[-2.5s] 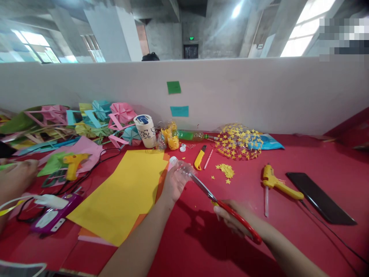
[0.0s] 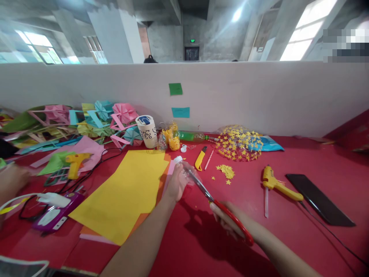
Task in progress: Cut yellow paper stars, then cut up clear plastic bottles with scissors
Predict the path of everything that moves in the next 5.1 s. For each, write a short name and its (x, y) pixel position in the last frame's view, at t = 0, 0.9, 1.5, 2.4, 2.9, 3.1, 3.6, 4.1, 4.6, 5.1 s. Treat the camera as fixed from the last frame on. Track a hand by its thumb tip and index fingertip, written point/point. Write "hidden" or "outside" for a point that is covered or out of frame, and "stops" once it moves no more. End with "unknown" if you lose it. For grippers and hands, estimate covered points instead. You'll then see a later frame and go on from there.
red-handled scissors: (215, 202) (216, 201) (217, 202) (217, 201) (217, 199) (223, 199) (221, 203) (219, 202) (217, 202) (216, 204)
clear plastic bottle top with white cap: (186, 172) (190, 174) (191, 175) (194, 176) (192, 174) (182, 168) stops
left hand: (183, 164)/(187, 165) (188, 167)/(191, 167) (188, 166)/(192, 168) (190, 167)/(196, 168) (187, 165)/(190, 164) (176, 160)/(181, 161) (179, 164)/(181, 163) (182, 165)/(184, 164) (182, 166)/(184, 164) (176, 162)/(182, 163)
right hand: (209, 203)/(218, 220) (210, 200)/(217, 219) (207, 201)/(220, 218) (206, 200)/(218, 216) (209, 199)/(216, 217) (215, 202)/(224, 215) (214, 208)/(226, 219) (211, 204)/(221, 220) stops

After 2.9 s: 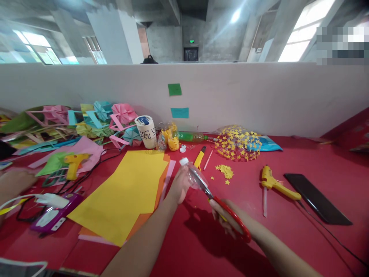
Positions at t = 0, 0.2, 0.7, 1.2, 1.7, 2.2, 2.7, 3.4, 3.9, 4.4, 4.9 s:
clear plastic bottle top with white cap: (191, 174) (181, 168) (181, 169) (183, 171) (183, 171) (182, 170) (184, 171) (186, 173) (187, 173) stops
left hand: (186, 165)/(190, 165) (175, 160)/(180, 161) (178, 164)/(180, 163) (181, 166)/(184, 164) (181, 166)/(183, 164) (175, 162)/(181, 163) (180, 162)/(185, 165) (182, 164)/(187, 165) (183, 163)/(187, 166) (186, 165)/(192, 168) (186, 165)/(191, 168)
right hand: (208, 199)/(216, 217) (214, 201)/(223, 214) (213, 208)/(226, 219) (210, 204)/(220, 220) (209, 202)/(219, 219) (205, 205)/(219, 220) (208, 204)/(217, 220) (208, 204)/(217, 219) (205, 204)/(219, 219) (207, 200)/(216, 217) (208, 200)/(216, 217)

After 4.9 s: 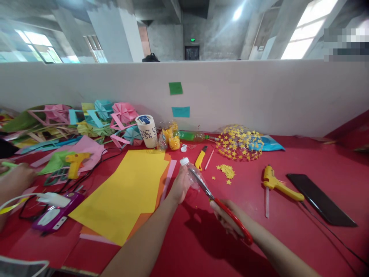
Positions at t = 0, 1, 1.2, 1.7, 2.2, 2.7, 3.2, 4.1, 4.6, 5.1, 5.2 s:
red-handled scissors: (217, 201) (218, 200) (219, 200) (221, 200) (218, 200) (219, 201) (217, 201) (226, 200) (219, 203) stops
clear plastic bottle top with white cap: (190, 174) (191, 175) (192, 175) (190, 175) (191, 175) (189, 173) (194, 177) (180, 167) (182, 170) stops
left hand: (187, 165)/(192, 168) (188, 167)/(192, 168) (188, 167)/(193, 167) (187, 170)/(188, 164) (188, 167)/(192, 166) (187, 166)/(190, 165) (189, 168)/(195, 168) (171, 159)/(178, 161) (178, 163)/(182, 163) (181, 164)/(185, 164) (182, 164)/(185, 164)
right hand: (209, 200)/(217, 217) (210, 198)/(220, 218) (210, 200)/(220, 218) (213, 199)/(222, 218) (210, 200)/(218, 219) (211, 200)/(219, 219) (208, 199)/(216, 218) (217, 206)/(227, 216) (211, 205)/(219, 221) stops

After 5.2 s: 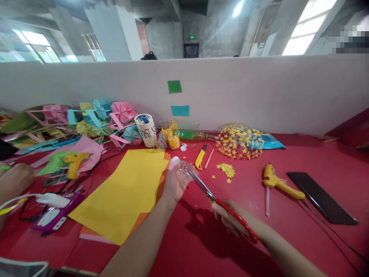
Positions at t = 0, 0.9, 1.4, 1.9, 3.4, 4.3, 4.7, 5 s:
clear plastic bottle top with white cap: (183, 170) (184, 170) (185, 171) (188, 172) (191, 175) (194, 176) (183, 168) (179, 168)
left hand: (181, 163)/(184, 164) (180, 163)/(183, 163) (182, 163)/(185, 163) (187, 165)/(189, 165) (188, 166)/(192, 168) (191, 168)/(195, 167) (176, 160)/(181, 161) (175, 161)/(178, 162)
right hand: (210, 204)/(218, 219) (209, 202)/(217, 219) (205, 203)/(219, 218) (209, 201)/(218, 219) (208, 199)/(219, 216) (208, 199)/(220, 215) (214, 201)/(224, 211) (217, 207)/(229, 219)

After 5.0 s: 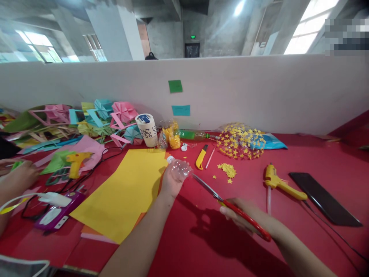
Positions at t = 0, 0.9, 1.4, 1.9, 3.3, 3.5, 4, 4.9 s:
red-handled scissors: (226, 203) (218, 202) (218, 202) (217, 202) (218, 201) stops
clear plastic bottle top with white cap: (180, 168) (183, 170) (183, 170) (183, 170) (189, 172) (189, 173) (193, 175) (194, 175)
left hand: (176, 161)/(179, 161) (182, 162)/(184, 163) (182, 162)/(184, 163) (181, 163)/(182, 162) (187, 163)/(190, 165) (186, 164)/(189, 165) (190, 166)/(194, 167) (191, 167)/(195, 167)
right hand: (218, 208)/(230, 219) (211, 204)/(219, 220) (211, 203)/(219, 219) (207, 203)/(222, 220) (208, 201)/(221, 219) stops

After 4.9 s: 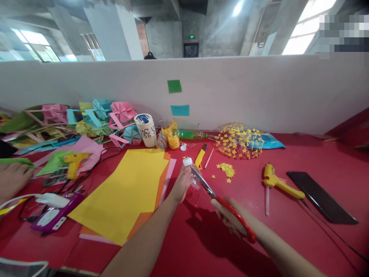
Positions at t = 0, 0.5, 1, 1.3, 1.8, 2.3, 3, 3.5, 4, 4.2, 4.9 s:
clear plastic bottle top with white cap: (193, 175) (186, 171) (179, 168) (181, 169) (182, 170) (182, 170) (185, 171) (185, 171) (187, 173) (187, 173) (190, 173)
left hand: (190, 167)/(194, 167) (181, 162)/(187, 163) (174, 161)/(179, 161) (178, 162)/(181, 162) (179, 163)/(183, 162) (180, 163)/(182, 162) (183, 165)/(184, 163) (181, 163)/(184, 163) (184, 163)/(188, 164) (183, 162)/(187, 164) (186, 163)/(193, 167)
right hand: (208, 199)/(220, 216) (208, 200)/(218, 217) (214, 212)/(227, 221) (212, 204)/(222, 221) (211, 203)/(219, 220) (208, 203)/(221, 220) (208, 202)/(219, 219) (206, 203)/(218, 220) (207, 202)/(218, 220) (205, 203)/(219, 218) (206, 200)/(219, 218)

